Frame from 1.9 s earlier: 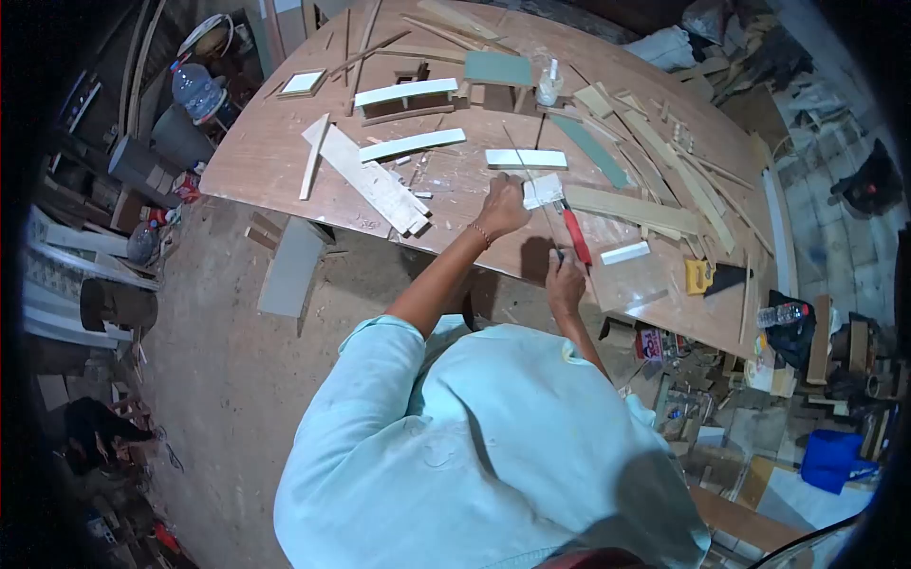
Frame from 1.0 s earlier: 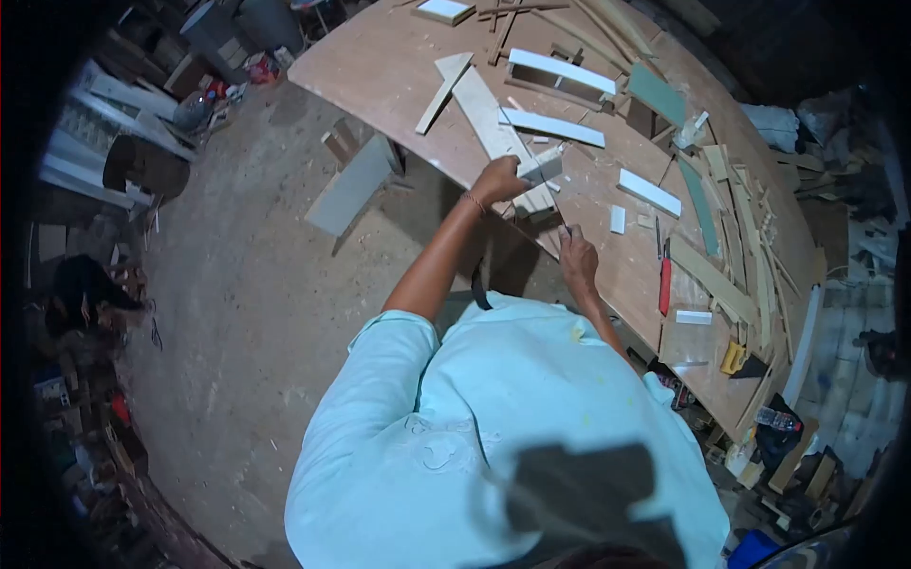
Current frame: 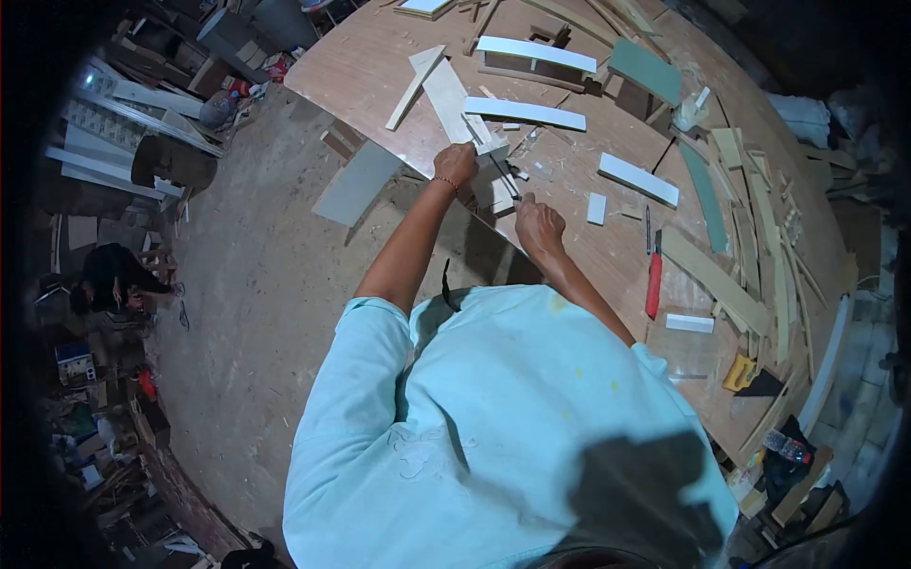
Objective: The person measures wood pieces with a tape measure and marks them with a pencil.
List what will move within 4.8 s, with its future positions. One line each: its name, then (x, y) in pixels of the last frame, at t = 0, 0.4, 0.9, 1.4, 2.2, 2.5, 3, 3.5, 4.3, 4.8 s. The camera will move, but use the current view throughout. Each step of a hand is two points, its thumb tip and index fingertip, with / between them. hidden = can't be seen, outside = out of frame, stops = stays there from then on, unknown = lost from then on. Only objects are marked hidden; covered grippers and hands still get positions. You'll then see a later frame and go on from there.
thin hacksaw blade: (494, 159) (493, 158) (479, 136) (479, 131) (481, 137) (473, 129) (482, 141) (486, 150) (489, 149) (493, 158)
right hand: (519, 202)/(527, 209) (521, 206)/(526, 210) (499, 177)/(500, 180) (494, 169)/(497, 171) (504, 177)/(506, 183) (499, 175)/(501, 179) (509, 186)/(513, 192) (515, 197)/(521, 205) (515, 193)/(521, 200) (519, 203)/(526, 208)

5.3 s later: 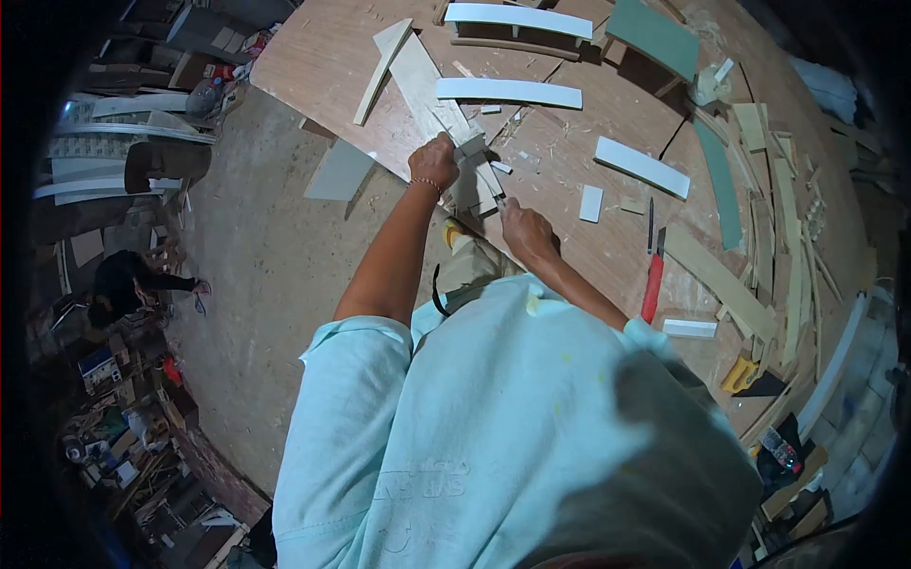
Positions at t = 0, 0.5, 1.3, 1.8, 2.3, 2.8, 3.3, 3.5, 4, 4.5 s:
small white wood block: (468, 144) (468, 141) (449, 145) (449, 145) (461, 132) stops
thin hacksaw blade: (471, 156) (479, 170) (485, 179) (489, 176) (470, 163) (439, 124) (447, 126) (460, 144) (435, 115) (462, 145)
left hand: (445, 160)/(442, 149) (446, 156)/(440, 146) (370, 129)/(350, 122) (489, 93)/(471, 73) (443, 148)/(437, 137) (441, 147)/(439, 140) stops
right hand: (503, 208)/(514, 211) (516, 215)/(526, 219) (510, 213)/(521, 217) (511, 219)/(516, 219) (508, 220)/(517, 220) (477, 170)/(486, 174) (481, 178)/(491, 182) (495, 197)/(506, 201) (472, 158)/(480, 163) (499, 194)/(508, 198)

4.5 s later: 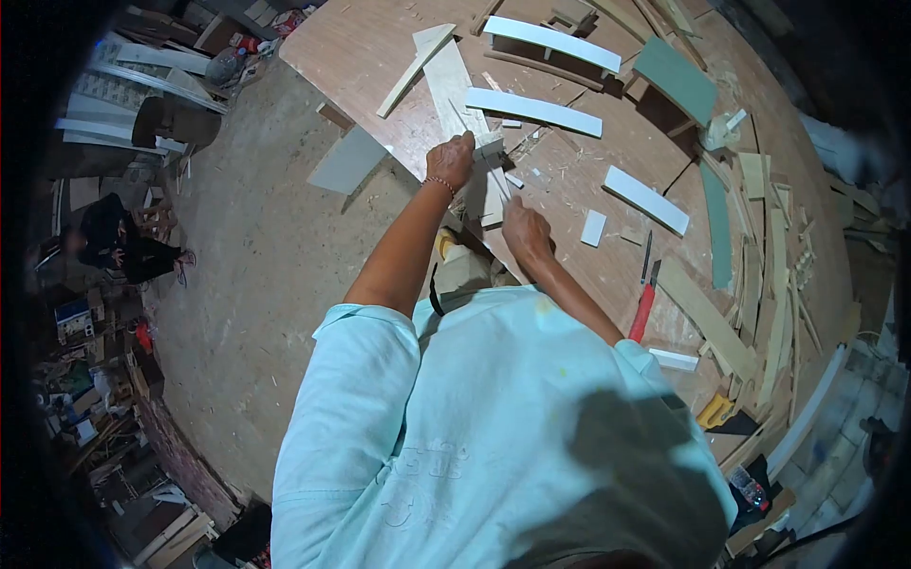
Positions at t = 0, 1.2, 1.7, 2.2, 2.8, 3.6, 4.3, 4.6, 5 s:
thin hacksaw blade: (481, 152) (482, 150) (466, 127) (473, 133) (478, 145) (469, 127) (472, 129) (489, 161) (472, 131)
right hand: (510, 206)/(517, 211) (507, 203)/(516, 209) (492, 174)/(498, 181) (501, 185)/(506, 192) (504, 196)/(511, 202) (494, 174)/(500, 181) (495, 177)/(501, 184) (513, 209)/(520, 216) (497, 183)/(503, 188)

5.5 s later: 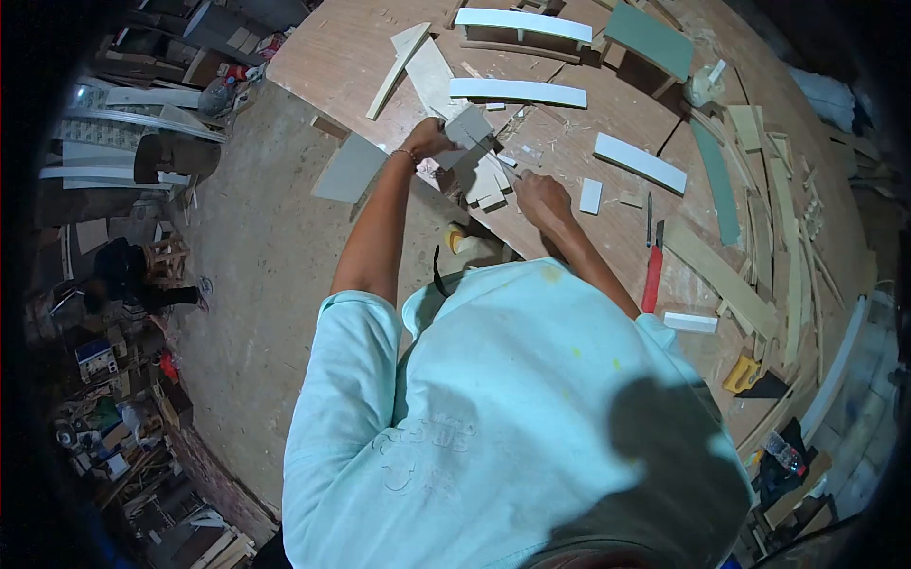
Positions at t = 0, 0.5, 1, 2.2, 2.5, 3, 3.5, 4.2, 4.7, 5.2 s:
small white wood block: (465, 132) (460, 132) (477, 131) (484, 142) (490, 146) (485, 143) (479, 137) (482, 140) (485, 142) (489, 147)
thin hacksaw blade: (485, 148) (485, 155) (480, 150) (479, 142) (462, 125) (475, 136) (476, 142) (476, 144) (470, 129) (463, 121)
left hand: (459, 150)/(451, 139) (452, 148)/(447, 135) (459, 148)/(454, 135) (465, 154)/(464, 148) (472, 157)/(469, 155) (466, 156)/(465, 150) (461, 151)/(459, 139) (463, 153)/(458, 141) (467, 154)/(462, 146) (468, 155)/(466, 151)
right hand: (517, 182)/(529, 186) (510, 182)/(523, 184) (510, 192)/(522, 197) (517, 192)/(522, 196) (495, 167)/(498, 172) (506, 184)/(512, 190) (510, 190)/(516, 195) (505, 190)/(514, 195) (502, 177)/(506, 182) (492, 166)/(498, 174)

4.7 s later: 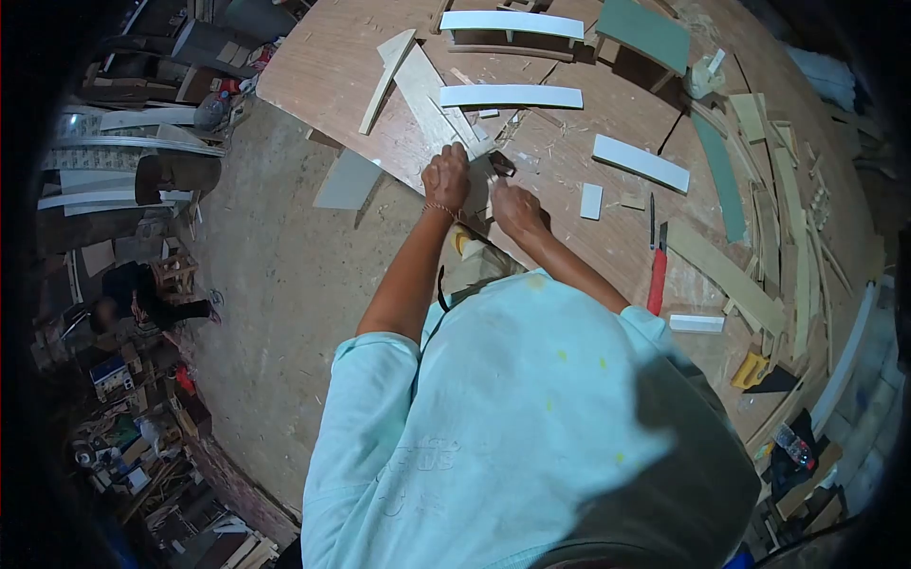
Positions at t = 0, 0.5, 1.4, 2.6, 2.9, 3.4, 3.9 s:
small white wood block: (480, 154) (484, 158) (470, 142) (469, 142) (466, 139) stops
thin hacksaw blade: (463, 141) (455, 132) (477, 159) (457, 135) (479, 161) (475, 160) (470, 156)
left hand: (462, 167)/(456, 159) (462, 168)/(460, 164) (456, 155)/(444, 146) (455, 159)/(440, 143) (456, 153)/(441, 138) (443, 157)/(438, 142) (446, 154)/(436, 140)
right hand: (499, 189)/(503, 192) (488, 178)/(495, 184) (509, 204)/(517, 208) (493, 181)/(498, 186) (514, 209)/(523, 216) (510, 207)/(522, 212) (504, 201)/(516, 208)

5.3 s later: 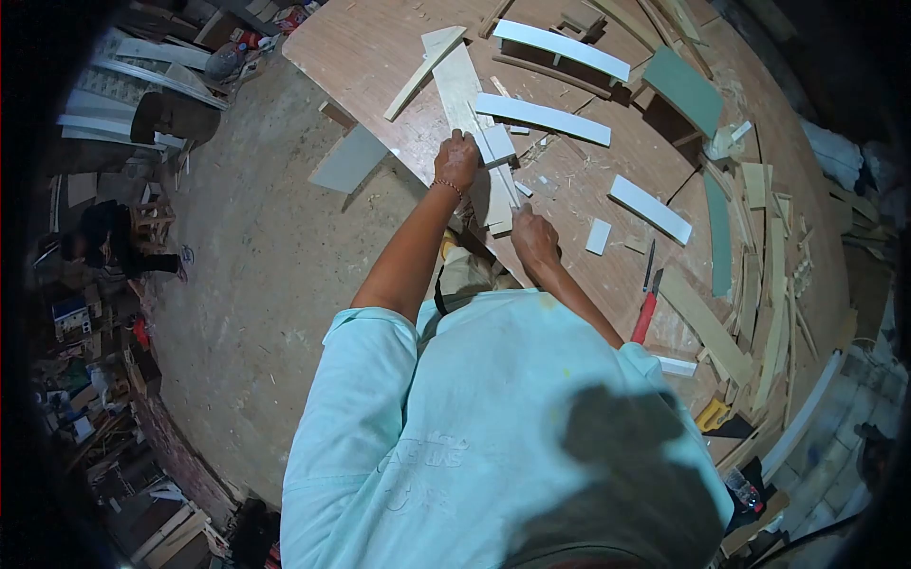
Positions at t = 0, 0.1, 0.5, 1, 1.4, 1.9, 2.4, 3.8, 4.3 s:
thin hacksaw blade: (494, 158) (494, 157) (483, 137) (483, 140) (486, 143) (485, 139) (485, 138) (488, 144) (491, 157)
right hand: (517, 210)/(525, 217) (516, 211)/(524, 218) (504, 187)/(514, 194) (505, 189)/(516, 197) (509, 198)/(521, 199) (510, 193)/(520, 194) (513, 197)/(518, 198) (513, 200)/(523, 205) (517, 214)/(525, 216)

